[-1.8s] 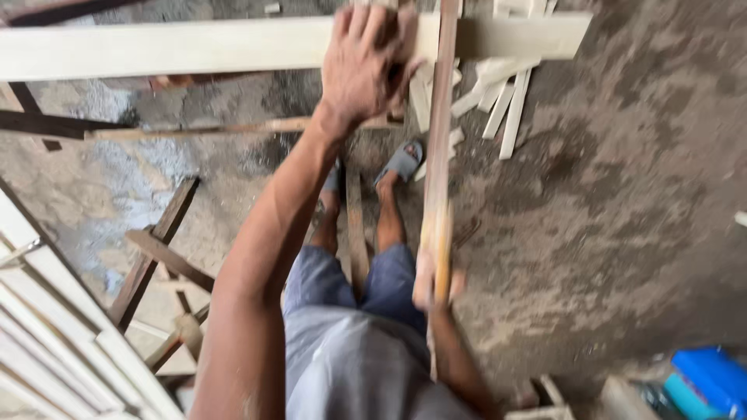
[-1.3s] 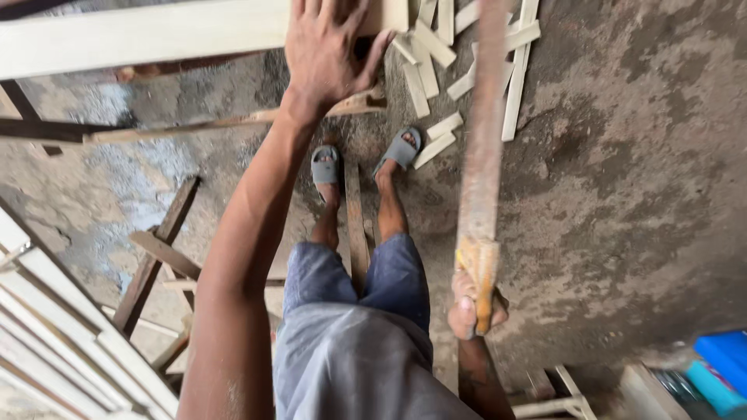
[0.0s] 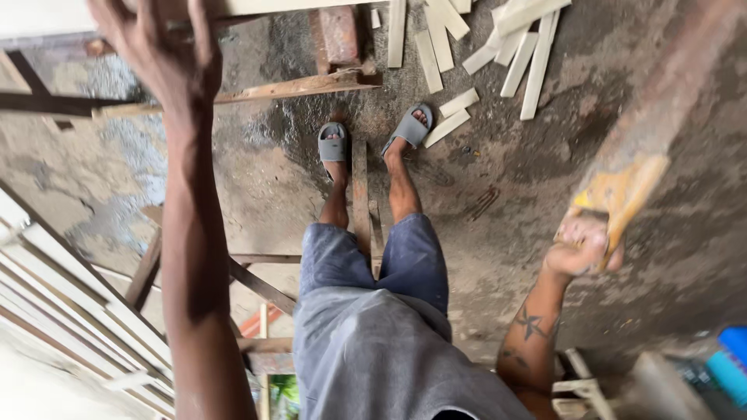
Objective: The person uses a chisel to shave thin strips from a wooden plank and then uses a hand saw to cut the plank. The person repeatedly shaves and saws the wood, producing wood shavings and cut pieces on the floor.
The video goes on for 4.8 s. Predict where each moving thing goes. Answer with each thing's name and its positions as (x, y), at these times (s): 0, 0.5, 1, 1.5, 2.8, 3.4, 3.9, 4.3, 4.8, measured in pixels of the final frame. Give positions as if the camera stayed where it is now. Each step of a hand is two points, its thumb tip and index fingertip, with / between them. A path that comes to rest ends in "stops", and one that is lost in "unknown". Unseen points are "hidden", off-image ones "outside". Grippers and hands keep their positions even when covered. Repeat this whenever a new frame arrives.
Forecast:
hand saw with orange wooden handle: (642, 140) (487, 189) (452, 213) (456, 214) (456, 210) (439, 220) (585, 132) (429, 49) (7, 127)
long pale wooden plank: (152, 9) outside outside outside outside outside outside outside outside
left hand: outside outside outside outside outside outside outside (327, 19)/outside (264, 240)/(262, 232)
right hand: (603, 233)/(583, 240) (476, 209)/(467, 217) (436, 217)/(430, 225) (442, 219)/(439, 223) (438, 212)/(434, 220) (420, 196)/(423, 214) (586, 174)/(562, 186) (447, 67)/(492, 52) (73, 104)/(53, 78)

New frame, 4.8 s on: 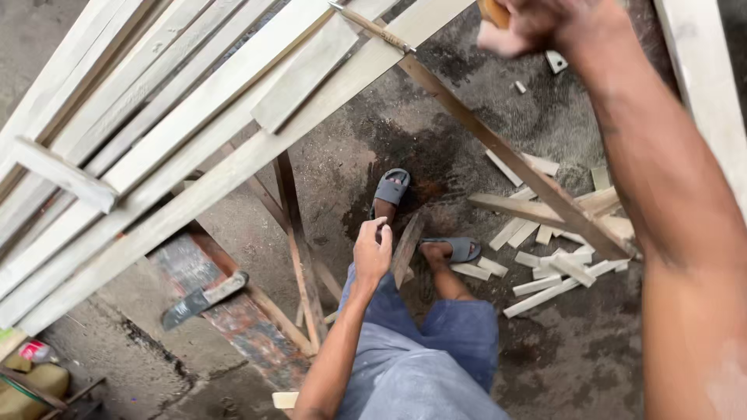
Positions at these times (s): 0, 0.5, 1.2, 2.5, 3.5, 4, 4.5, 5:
hand saw with orange wooden handle: (494, 12) outside outside stops
long pale wooden plank: (706, 82) (706, 82) (706, 82) (712, 180) (712, 188) outside outside outside
pale wooden try square: (306, 72) (306, 72) (300, 78) (698, 264) (709, 277) (727, 297) (736, 303) (730, 321)
brown pen with metal tip: (373, 29) (373, 29) (514, 233) (688, 318) (696, 326) outside outside outside
left hand: (385, 227)/(383, 218) (341, 185)/(331, 172) (275, 120)/(250, 96) (670, 248)/(712, 225) (673, 267)/(713, 240) (647, 271)/(708, 263) (718, 296)/(735, 284) (722, 303)/(740, 297)
right hand: (494, 45)/(527, 34) (444, 42)/(461, 20) (504, 229)/(508, 229) (673, 281)/(688, 285) (678, 292)/(693, 293) (711, 366)/(703, 345) outside outside

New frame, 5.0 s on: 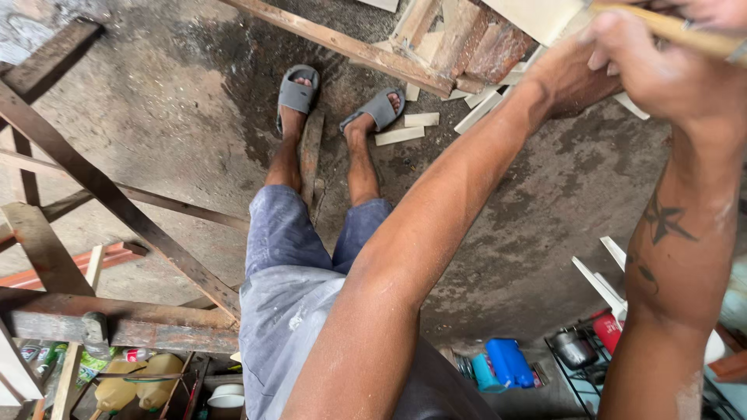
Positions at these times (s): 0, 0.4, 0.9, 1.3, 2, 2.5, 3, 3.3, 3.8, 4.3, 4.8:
pale wooden try square: (619, 93) (632, 87) (634, 79) (629, 79) (625, 78) (615, 60) (636, 46) (528, 38) outside outside outside
brown pen with metal tip: (671, 29) (604, 12) (598, 5) (585, 2) outside hidden hidden hidden outside outside outside
left hand: (615, 68)/(638, 46) (615, 68)/(635, 54) (621, 60)/(620, 53) (614, 56)/(625, 39) (602, 53)/(615, 46) (623, 49)/(653, 25) (673, 32)/(680, 15) (529, 39)/outside outside outside outside
right hand: (602, 48)/(613, 25) (579, 29)/(590, 23) (565, 23)/(576, 22) (554, 34)/(558, 28) (575, 13)/(582, 15) (573, 34)/(578, 22) (676, 81)/(655, 63) (585, 75)/(551, 50) outside outside outside

